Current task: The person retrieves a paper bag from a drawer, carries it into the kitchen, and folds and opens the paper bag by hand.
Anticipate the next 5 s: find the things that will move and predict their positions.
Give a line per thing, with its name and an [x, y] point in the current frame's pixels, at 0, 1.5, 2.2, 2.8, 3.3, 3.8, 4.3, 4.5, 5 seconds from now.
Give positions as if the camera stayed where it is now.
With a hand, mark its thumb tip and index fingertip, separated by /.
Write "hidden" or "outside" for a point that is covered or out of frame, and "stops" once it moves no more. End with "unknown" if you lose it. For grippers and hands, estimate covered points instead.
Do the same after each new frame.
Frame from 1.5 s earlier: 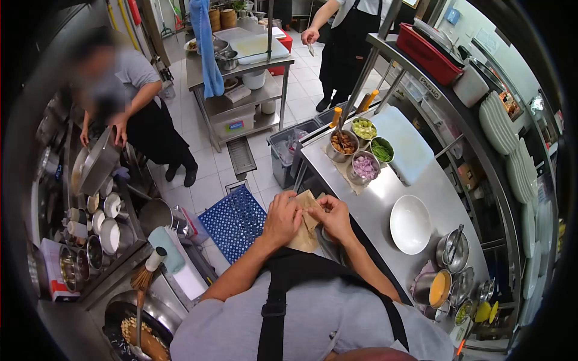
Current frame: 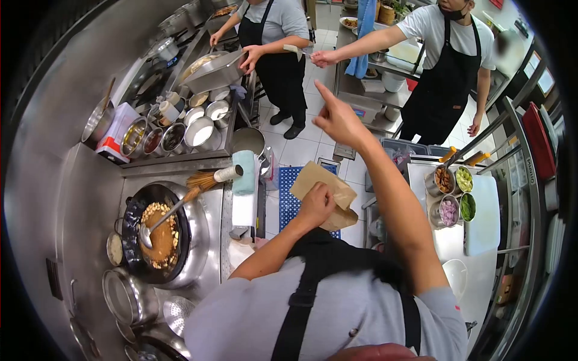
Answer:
brown paper bag: [325, 194] [259, 236] [260, 218] [254, 224] [254, 224] [252, 229] [252, 227] [252, 227] [261, 229]
metal ladle with wooden handle: [168, 214] [166, 232] [179, 224] [162, 220] [162, 212] [167, 238] [177, 235] [173, 225] [170, 222]
left hand: [332, 197]/[328, 196] [272, 242]/[269, 243] [262, 226]/[260, 228] [256, 234]/[253, 235] [258, 238]/[254, 238] [255, 239]/[252, 239] [254, 236]/[251, 237] [254, 237]/[253, 238] [253, 232]/[252, 233]
right hand: [318, 120]/[316, 84] [192, 220]/[180, 218] [215, 196]/[201, 193] [187, 212]/[176, 209] [180, 216]/[177, 215] [177, 232]/[178, 232] [200, 224]/[188, 221] [198, 217]/[187, 214] [201, 212]/[191, 200]

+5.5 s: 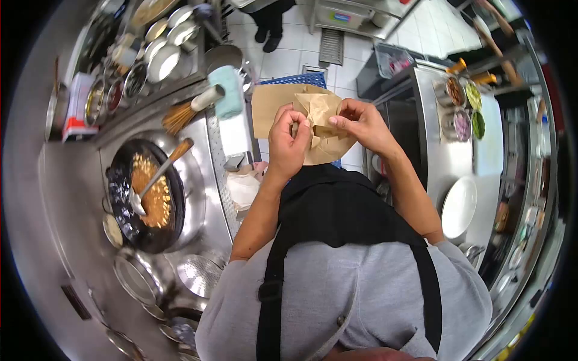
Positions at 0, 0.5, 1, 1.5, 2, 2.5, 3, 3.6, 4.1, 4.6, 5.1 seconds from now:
brown paper bag: [307, 122] [399, 157] [430, 171] [432, 177] [428, 184] [425, 185] [426, 184] [429, 179] [428, 183] [430, 182] [429, 190]
left hand: [307, 122]/[305, 122] [398, 157]/[394, 154] [425, 168]/[424, 166] [430, 176]/[430, 172] [426, 179]/[426, 177] [424, 181]/[425, 180] [424, 179]/[424, 176] [423, 178]/[422, 177] [425, 177]/[423, 175] [427, 177]/[423, 176] [434, 186]/[433, 179]
right hand: [331, 120]/[333, 117] [416, 163]/[412, 162] [444, 179]/[445, 169] [441, 179]/[442, 176] [437, 183]/[439, 180] [434, 182]/[435, 178] [433, 184]/[435, 181] [431, 183]/[433, 182] [435, 183]/[435, 181] [438, 185]/[439, 179] [441, 178]/[438, 178]

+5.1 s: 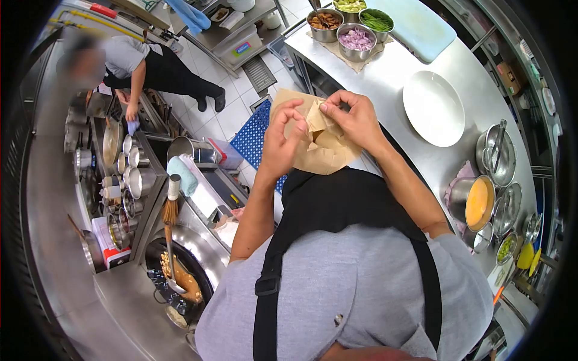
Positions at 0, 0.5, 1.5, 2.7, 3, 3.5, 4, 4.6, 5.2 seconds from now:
brown paper bag: [318, 132] [320, 139] [311, 132] [302, 103] [294, 97] [302, 113] [303, 118] [302, 120] [307, 124]
left hand: [309, 125]/[305, 119] [299, 112]/[298, 116] [305, 116]/[305, 107] [293, 121]/[296, 123] [285, 122]/[289, 115] [286, 123]/[292, 116] [282, 118]/[294, 120] [275, 119]/[287, 114] [298, 123]/[300, 118]
right hand: [323, 108]/[328, 110] [326, 108]/[331, 104] [324, 126]/[325, 128] [313, 117]/[312, 93] [317, 113]/[313, 84] [312, 118]/[306, 107] [307, 115]/[305, 108] [311, 116]/[303, 110] [312, 108]/[310, 107]

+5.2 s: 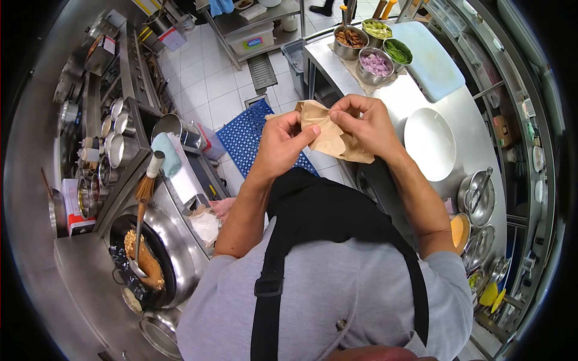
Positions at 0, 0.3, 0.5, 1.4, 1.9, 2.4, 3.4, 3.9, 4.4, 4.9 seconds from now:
brown paper bag: [325, 132] [323, 129] [324, 127] [327, 129] [330, 129] [336, 129] [344, 119] [358, 106] [366, 90] [357, 111]
left hand: [318, 128]/[319, 124] [317, 131]/[318, 125] [317, 131]/[317, 124] [320, 119]/[317, 127] [320, 117]/[322, 118] [322, 112]/[326, 122] [318, 107]/[323, 110] [309, 104]/[315, 96] [323, 98]/[324, 86] [297, 86]/[301, 78]
right hand: [335, 118]/[332, 116] [336, 123]/[338, 120] [336, 118]/[340, 115] [332, 116]/[335, 113] [334, 108]/[338, 106] [337, 101]/[343, 98] [356, 104]/[361, 92] [387, 108]/[384, 101] [393, 126]/[394, 126] [421, 114]/[421, 114]

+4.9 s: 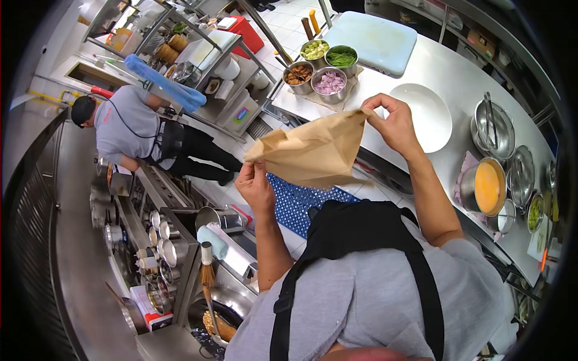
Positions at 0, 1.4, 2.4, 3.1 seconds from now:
brown paper bag: [312, 149] [318, 135] [315, 127] [312, 104]
left hand: [260, 158]/[262, 149] [271, 133]/[263, 121] [265, 142]/[262, 131] [297, 141]/[297, 142]
right hand: [366, 112]/[367, 112] [363, 99]/[353, 87] [373, 87]/[363, 86] [362, 87]/[363, 82]

